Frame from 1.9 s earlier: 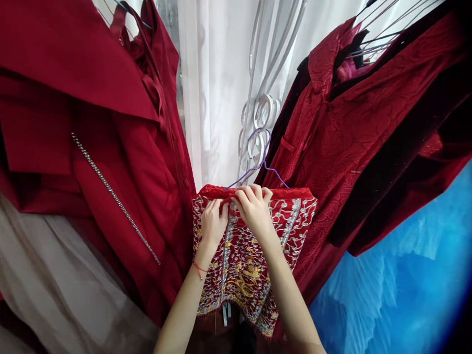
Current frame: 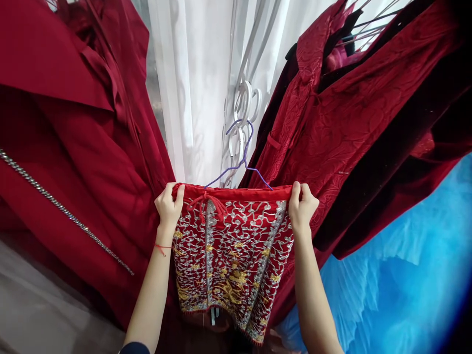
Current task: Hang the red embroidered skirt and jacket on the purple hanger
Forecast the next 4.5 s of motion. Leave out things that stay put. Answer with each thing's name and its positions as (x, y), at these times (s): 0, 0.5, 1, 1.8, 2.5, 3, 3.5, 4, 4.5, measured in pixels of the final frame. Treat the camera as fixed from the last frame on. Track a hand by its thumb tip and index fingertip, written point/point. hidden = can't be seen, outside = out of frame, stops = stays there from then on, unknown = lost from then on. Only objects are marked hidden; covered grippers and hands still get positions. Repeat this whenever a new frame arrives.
red embroidered skirt: (230, 252) (227, 251) (220, 260) (227, 253) (231, 250) (230, 250) (232, 247) (223, 270) (222, 275)
left hand: (182, 185)/(180, 187) (200, 180)/(192, 192) (206, 193)/(197, 193) (181, 227)/(181, 227) (186, 247)/(186, 243) (176, 290)/(176, 290) (186, 296)/(185, 286) (198, 202)/(200, 191) (188, 186)/(190, 187)
right hand: (293, 183)/(289, 190) (274, 183)/(277, 200) (269, 187)/(269, 198) (270, 249)/(272, 245) (268, 266)/(270, 261) (250, 316)/(254, 318) (229, 297)/(232, 291) (293, 212)/(293, 201) (291, 218)/(293, 213)

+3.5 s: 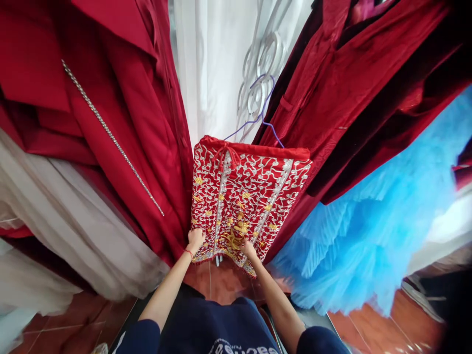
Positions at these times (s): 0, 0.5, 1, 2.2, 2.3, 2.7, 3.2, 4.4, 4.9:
left hand: (206, 231)/(204, 226) (223, 151)/(224, 143) (217, 136)/(216, 139) (203, 140)/(202, 141) (204, 136)/(204, 141) (196, 116)/(197, 121) (214, 139)/(213, 145) (202, 144)/(199, 155) (209, 156)/(193, 149)
right hand: (239, 232)/(241, 230) (301, 157)/(301, 150) (300, 155)/(301, 155) (313, 143)/(297, 155) (309, 144)/(296, 158) (301, 142)/(303, 153) (304, 150)/(305, 141) (299, 150)/(296, 155) (312, 150)/(302, 151)

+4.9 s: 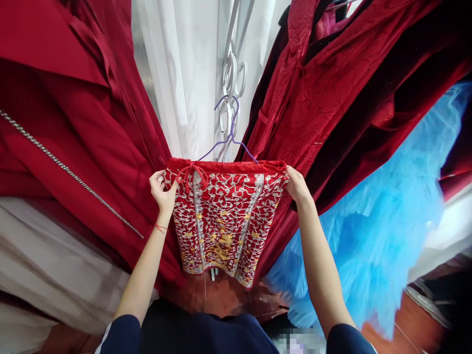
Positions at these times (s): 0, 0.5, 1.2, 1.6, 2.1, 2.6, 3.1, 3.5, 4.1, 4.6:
red embroidered skirt: (225, 218) (223, 219) (218, 216) (219, 218) (220, 219) (223, 218) (222, 215) (240, 210) stops
left hand: (180, 178)/(164, 171) (162, 180)/(162, 182) (164, 173)/(165, 177) (181, 165)/(181, 167) (177, 160)/(179, 161) (176, 158)/(176, 160) (179, 158)/(173, 159) (168, 191)/(153, 177) outside unknown
right hand: (286, 169)/(278, 168) (275, 166)/(273, 171) (283, 166)/(276, 171) (274, 177)/(270, 173) (273, 166)/(273, 156) (274, 162)/(275, 163) (263, 154)/(265, 155) (284, 190)/(292, 176) outside unknown

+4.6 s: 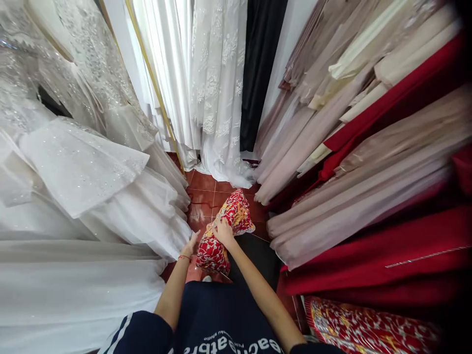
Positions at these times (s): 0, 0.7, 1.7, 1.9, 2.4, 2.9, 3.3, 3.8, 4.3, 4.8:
red and gold embroidered jacket: (223, 231) (232, 237) outside outside outside (450, 349) outside outside outside outside
right hand: (214, 227)/(217, 221) (255, 218)/(252, 223) outside unknown

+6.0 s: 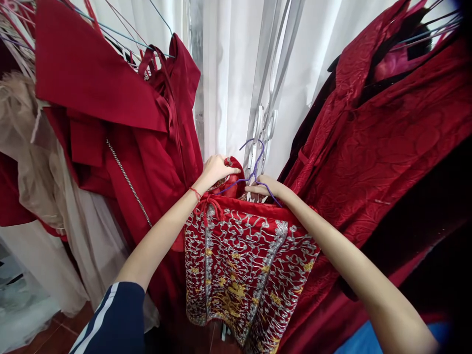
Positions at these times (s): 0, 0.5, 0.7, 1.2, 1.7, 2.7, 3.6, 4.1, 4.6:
red and gold embroidered jacket: (225, 182) (232, 186) (233, 185) (220, 182) (212, 181) (215, 191) (209, 191) (244, 196) (247, 194)
left hand: (241, 170)/(231, 170) (214, 168)/(219, 163) (214, 162)/(213, 162) (209, 153)/(210, 152) (206, 146)/(206, 146) (200, 183)/(193, 183) (184, 178)/(181, 181) (192, 175)/(189, 177) (187, 174)/(188, 173)
right hand: (239, 188)/(253, 199) (270, 176)/(269, 182) (271, 173)/(269, 182) (259, 194)/(268, 192) (274, 206)/(274, 205) (291, 214)/(292, 211) (302, 215)/(304, 219) (359, 209)/(355, 204) (349, 208)/(352, 221)

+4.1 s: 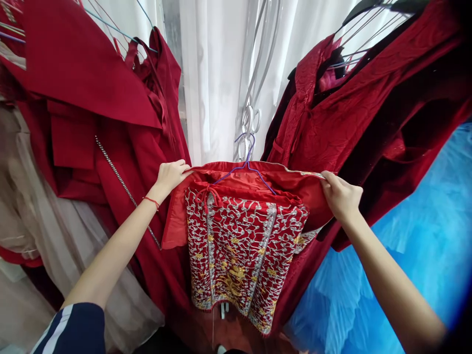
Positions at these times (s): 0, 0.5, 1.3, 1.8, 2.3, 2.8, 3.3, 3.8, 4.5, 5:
red and gold embroidered jacket: (242, 181) (244, 179) (244, 177) (244, 181) (241, 185) (240, 184) (243, 183) (244, 195) (240, 202) (248, 206)
left hand: (193, 169)/(187, 171) (184, 169)/(184, 168) (183, 164)/(179, 166) (182, 171)/(179, 174) (188, 183)/(184, 186) (191, 196)/(186, 199) (203, 193)/(198, 198) (224, 197)/(218, 202) (276, 218)/(277, 200) (295, 203)/(291, 193)
right hand: (320, 178)/(317, 176) (315, 178)/(316, 187) (325, 182)/(328, 184) (314, 184)/(316, 188) (307, 197)/(310, 203) (302, 217)/(305, 221) (293, 217)/(292, 220) (274, 209)/(267, 213) (295, 221)/(298, 237) (298, 216)/(296, 229)

